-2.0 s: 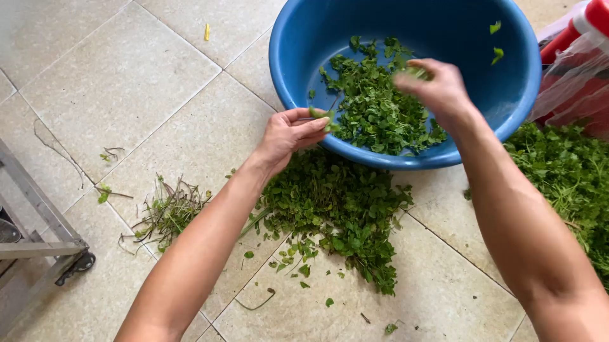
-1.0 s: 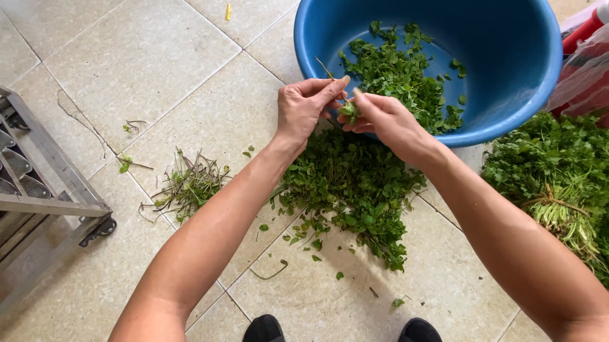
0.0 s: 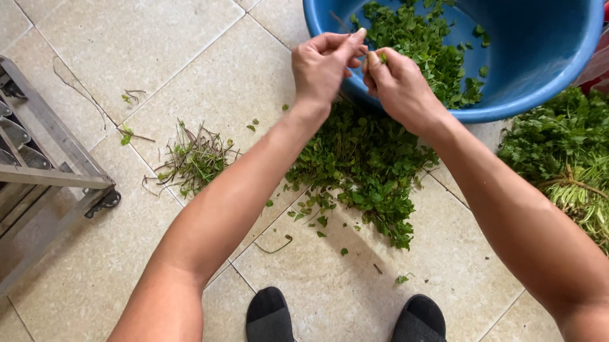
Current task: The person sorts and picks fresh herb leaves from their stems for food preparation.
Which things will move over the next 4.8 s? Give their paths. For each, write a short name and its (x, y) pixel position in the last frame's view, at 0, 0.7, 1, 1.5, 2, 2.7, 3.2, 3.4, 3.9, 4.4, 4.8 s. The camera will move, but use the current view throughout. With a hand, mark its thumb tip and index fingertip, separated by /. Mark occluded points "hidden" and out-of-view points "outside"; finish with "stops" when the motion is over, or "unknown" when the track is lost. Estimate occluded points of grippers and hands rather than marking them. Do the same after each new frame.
branching leafy herb sprig: hidden (353, 183) (350, 159) (356, 119) (352, 121) (350, 118) (350, 116) (340, 117) (220, 127) (242, 122) (357, 42)
left hand: (359, 32)/(357, 41) (194, 156)/(182, 145) (277, 151)/(278, 143) (323, 129)/(325, 118) (344, 130)/(337, 118) (345, 115)/(350, 114) (345, 114)/(350, 112) (335, 116)/(339, 114) (214, 124)/(223, 120) (220, 112)/(241, 105) (341, 59)/(343, 62)
right hand: (366, 55)/(365, 75) (359, 194)/(373, 184) (354, 173)/(366, 154) (358, 143)/(357, 140) (339, 146)/(364, 144) (375, 83)/(375, 79) (357, 105)/(359, 97) (348, 109)/(350, 101) (268, 136)/(262, 129) (249, 96)/(254, 103) (380, 33)/(384, 11)

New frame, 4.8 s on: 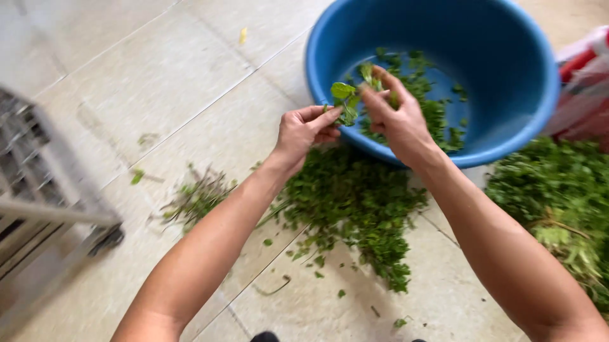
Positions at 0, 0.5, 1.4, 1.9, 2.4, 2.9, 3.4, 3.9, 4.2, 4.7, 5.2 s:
branching leafy herb sprig: (348, 97) (404, 88) (386, 101) (390, 96) (388, 93) (394, 88) hidden hidden hidden hidden hidden
leafy green herb sprig: hidden hidden hidden hidden hidden hidden hidden hidden (354, 170) (350, 163) (352, 154)
left hand: (335, 110)/(337, 112) (379, 97)/(379, 98) (385, 80)/(388, 79) (387, 80)/(381, 78) (393, 78)/(380, 80) (393, 72)/(382, 74) (323, 86)/(320, 77) (230, 194)/(222, 188) (280, 168)/(278, 163) (350, 159)/(354, 154) (350, 153)/(352, 150)
right hand: (367, 91)/(370, 73) (428, 72)/(424, 73) (396, 94)/(391, 101) (396, 99)/(393, 106) (391, 101)/(391, 103) (402, 95)/(392, 100) (420, 93)/(435, 71) (374, 183)/(363, 181) (363, 175)/(363, 168) (355, 149)/(352, 148) (351, 135)/(347, 143)

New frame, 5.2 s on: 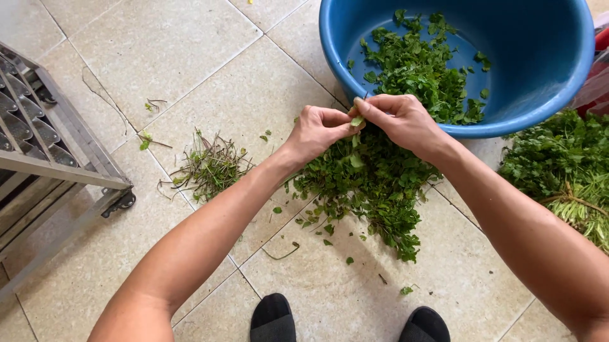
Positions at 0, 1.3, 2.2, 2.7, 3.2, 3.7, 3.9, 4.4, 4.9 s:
leafy green herb sprig: (358, 128) (375, 121) (338, 124) (354, 102) hidden hidden hidden hidden hidden
leafy green herb sprig: hidden hidden hidden hidden hidden hidden hidden (351, 139) (359, 128)
left hand: (356, 127)/(358, 124) (371, 128)/(368, 123) (343, 115)/(342, 115) (353, 96)/(355, 93) (307, 95)/(306, 89) (217, 172)/(211, 167) (262, 158)/(259, 157) (347, 164)/(344, 153) (355, 134)/(357, 126)
right hand: (358, 107)/(353, 116) (382, 78)/(366, 86) (396, 100)/(394, 125) (362, 100)/(357, 107) (405, 69)/(417, 46) (343, 171)/(343, 166) (342, 166)/(343, 162) (366, 120)/(363, 119) (373, 119)/(375, 91)

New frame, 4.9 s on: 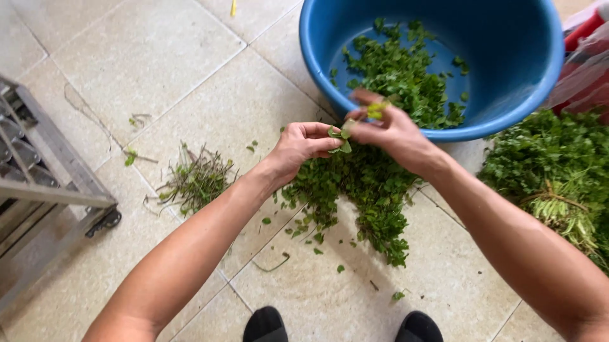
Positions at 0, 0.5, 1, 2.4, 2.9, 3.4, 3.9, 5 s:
leafy green herb sprig: (341, 136) (376, 99) (353, 87) hidden hidden hidden hidden hidden
left hand: (337, 141)/(339, 134) (371, 98)/(375, 96) (353, 86)/(353, 82) (230, 181)/(219, 173) (329, 138)/(330, 132) (316, 113)/(320, 110) (320, 117)/(322, 113) (273, 178)/(272, 176)
right hand: (352, 127)/(353, 100) (378, 86)/(374, 90) (406, 76)/(422, 65) (348, 153)/(350, 149) (329, 113)/(329, 112) (330, 119)/(321, 117) (334, 123)/(335, 137) (353, 164)/(361, 164)

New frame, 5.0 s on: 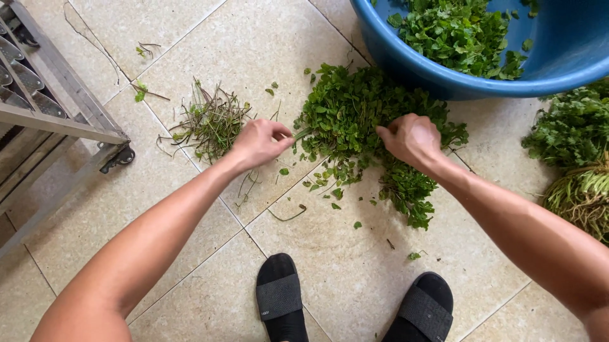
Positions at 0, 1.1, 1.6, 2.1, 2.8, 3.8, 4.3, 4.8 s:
thin-stemmed herb sprig: hidden (376, 108) (368, 85) (366, 89) hidden hidden hidden hidden
small green herb sprig: hidden hidden hidden hidden hidden hidden (357, 99) (371, 80)
left hand: (291, 140)/(290, 138) (364, 117)/(365, 116) (361, 85)/(367, 79) (363, 79)/(366, 77) (221, 156)/(213, 150) (341, 91)/(340, 98) (356, 85)/(357, 91) (363, 80)/(361, 77)
right hand: (380, 131)/(388, 132) (396, 94)/(403, 112) (378, 86)/(366, 89) (374, 85)/(369, 93) (379, 116)/(371, 112) (393, 113)/(377, 111) (368, 93)/(359, 102) (379, 76)/(373, 81)

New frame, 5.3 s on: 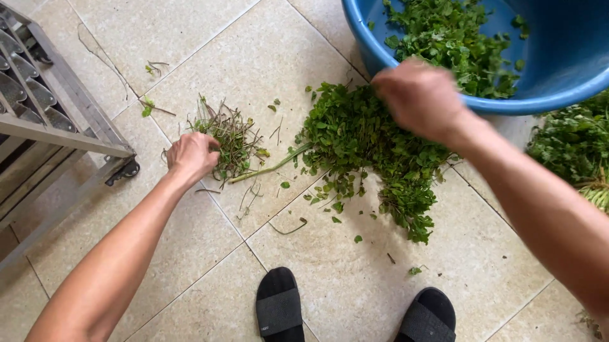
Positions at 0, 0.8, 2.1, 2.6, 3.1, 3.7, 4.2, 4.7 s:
leafy green herb sprig: hidden hidden (361, 117) (368, 119) (357, 109) (364, 96) hidden hidden
left hand: (219, 152)/(215, 149) (356, 125)/(355, 126) (265, 139)/(263, 142) (352, 116)/(352, 113) (353, 99)/(356, 104) (354, 68)/(356, 74) (257, 104)/(246, 99) (304, 126)/(306, 123)
right hand: (383, 88)/(377, 83) (358, 106)/(352, 108) (364, 117)/(363, 112) (371, 93)/(373, 93) (359, 99)/(352, 110) (371, 93)/(361, 107) (365, 148)/(356, 139) (361, 142)/(359, 135)

